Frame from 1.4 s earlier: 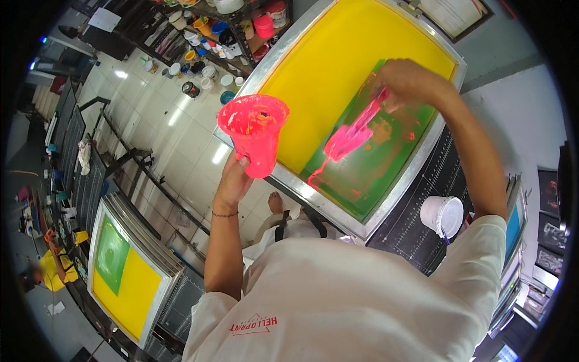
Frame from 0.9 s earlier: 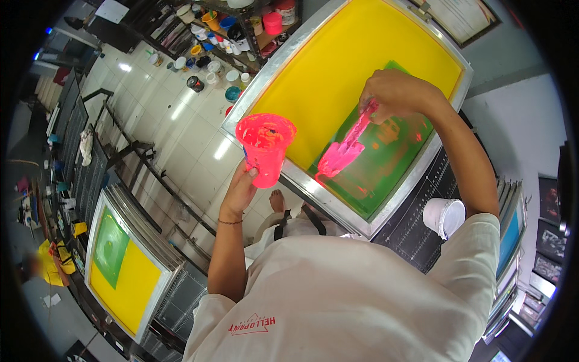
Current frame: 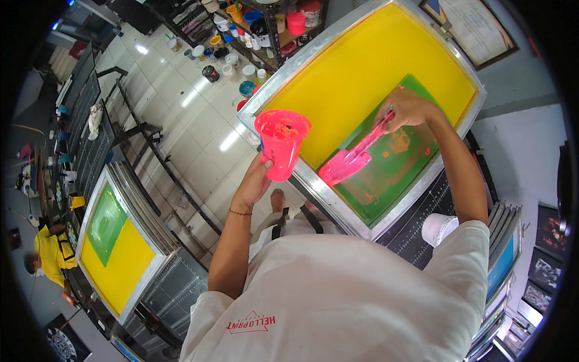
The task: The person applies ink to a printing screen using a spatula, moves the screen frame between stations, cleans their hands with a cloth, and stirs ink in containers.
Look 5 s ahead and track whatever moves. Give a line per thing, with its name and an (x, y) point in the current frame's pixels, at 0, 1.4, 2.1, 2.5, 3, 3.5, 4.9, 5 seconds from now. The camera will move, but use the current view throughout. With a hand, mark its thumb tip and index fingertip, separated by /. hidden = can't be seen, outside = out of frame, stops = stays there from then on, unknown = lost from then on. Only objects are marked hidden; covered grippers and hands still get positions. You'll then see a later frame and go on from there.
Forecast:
pink plastic ink cup: (281, 143) (346, 109) (224, 80) (189, 75) (181, 79) (186, 50) (208, 27) (208, 25)
pink spatula: (358, 150) (420, 135) (343, 27) (201, 30) (147, 47) (166, 20) (183, 4) (184, 5)
left hand: (267, 159)/(280, 144) (321, 111)/(340, 105) (223, 106)/(231, 80) (191, 101)/(184, 80) (183, 94)/(175, 77) (191, 61)/(184, 45) (203, 35)/(207, 24) (204, 34)/(207, 23)
right hand: (389, 133)/(378, 125) (484, 217)/(490, 194) (408, 59)/(413, 44) (218, 12)/outside (156, 26)/(164, 14) (179, 11)/(186, 3) (183, 5)/outside (183, 6)/outside

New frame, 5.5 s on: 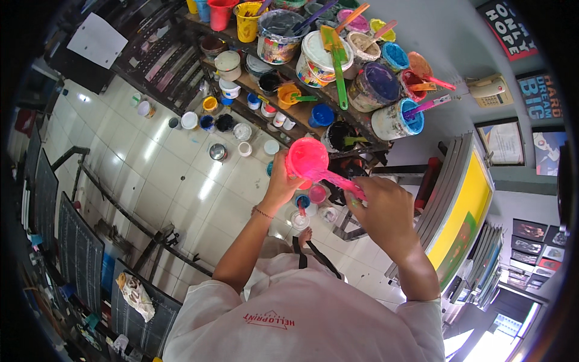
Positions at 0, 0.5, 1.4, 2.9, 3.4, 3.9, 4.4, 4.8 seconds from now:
pink plastic ink cup: (307, 159) (291, 139) (300, 114) (307, 108) (302, 112) (313, 109) (307, 109) (310, 102)
pink spatula: (335, 179) (313, 154) (323, 121) (311, 121) (306, 125) (316, 121) (313, 122) (316, 115)
left hand: (309, 175)/(295, 150) (300, 151)/(290, 135) (303, 125)/(294, 114) (312, 113)/(302, 103) (306, 119)/(296, 109) (317, 118)/(306, 108) (311, 115)/(299, 108) (312, 107)/(303, 98)
right hand: (350, 196)/(359, 187) (352, 198)/(362, 177) (322, 137)/(334, 123) (316, 132)/(323, 126) (312, 134)/(315, 128) (323, 133)/(326, 127) (322, 136)/(325, 131) (322, 125)/(325, 122)

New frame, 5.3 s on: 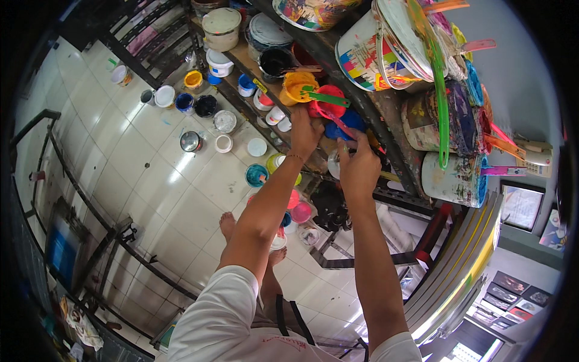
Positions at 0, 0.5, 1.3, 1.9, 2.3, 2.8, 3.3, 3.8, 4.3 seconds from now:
yellow printing screen with pink ink stains: (470, 271) (470, 271) (470, 271) (452, 293) (444, 308) outside outside outside outside
left hand: (320, 125)/(308, 104) (313, 135)/(297, 112) (406, 288)/(405, 273) (416, 304)/(409, 293) (431, 310)/(420, 293) outside outside outside outside
right hand: (341, 142)/(353, 133) (344, 168)/(366, 151) (437, 334)/(438, 326) (429, 315)/(424, 312) (442, 319)/(441, 309) (474, 315)/(480, 295) outside outside outside

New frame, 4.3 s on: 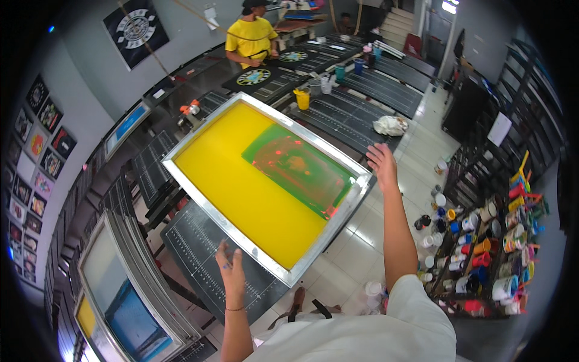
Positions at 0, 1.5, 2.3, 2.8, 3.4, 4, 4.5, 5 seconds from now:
left hand: (236, 251)/(225, 242) (411, 353)/(416, 344) (442, 332)/(446, 325) (444, 326)/(447, 319) outside outside outside outside
right hand: (384, 145)/(374, 145) outside outside outside unknown

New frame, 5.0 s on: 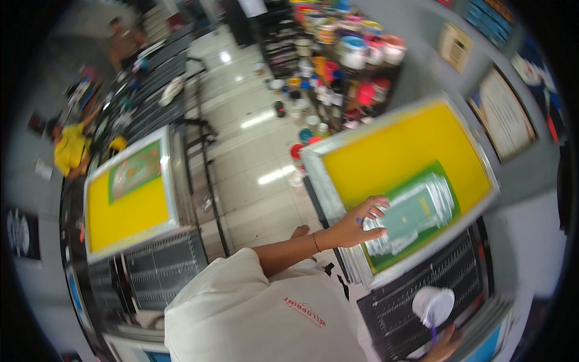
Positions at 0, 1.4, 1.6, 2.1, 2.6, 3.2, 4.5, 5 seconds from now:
stained white cloth: (172, 91) (202, 54) (215, 53) (204, 57) (188, 47) (201, 42) (194, 46) (198, 48)
left hand: (382, 233)/(386, 203) (207, 62)/(205, 63) (230, 69)/(214, 55) (225, 73)/(228, 36) (217, 55)/(197, 23) (230, 60)/(210, 29) (215, 45)/(186, 15) (220, 63)/(196, 36)
right hand: (446, 328)/(458, 324) (239, 45)/(246, 47) (234, 50)/(233, 54) (214, 62)/(218, 62) (201, 54)/(205, 54) (210, 41)/(212, 46) (205, 50)/(212, 49) (208, 51)/(213, 47)

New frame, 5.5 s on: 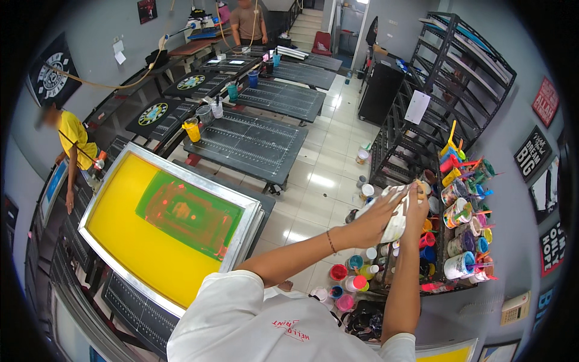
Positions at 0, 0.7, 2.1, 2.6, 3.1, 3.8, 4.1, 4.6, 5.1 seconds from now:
stained white cloth: (398, 210) (390, 184) (398, 179) (401, 202) (435, 189) (408, 191) (338, 160) (249, 147) hidden
left hand: (393, 231)/(407, 195) (366, 172)/(393, 172) (389, 206)/(395, 182) (383, 223)/(398, 214) (425, 205)/(426, 187) (404, 205)/(402, 197) (336, 158)/(332, 158) (272, 138)/(251, 136) outside
right hand: (413, 183)/(409, 184) (395, 193)/(392, 186) (390, 194)/(409, 142) (412, 193)/(435, 177) (451, 208)/(427, 186) (390, 208)/(387, 207) (370, 227)/(366, 199) (438, 290)/(436, 262) outside

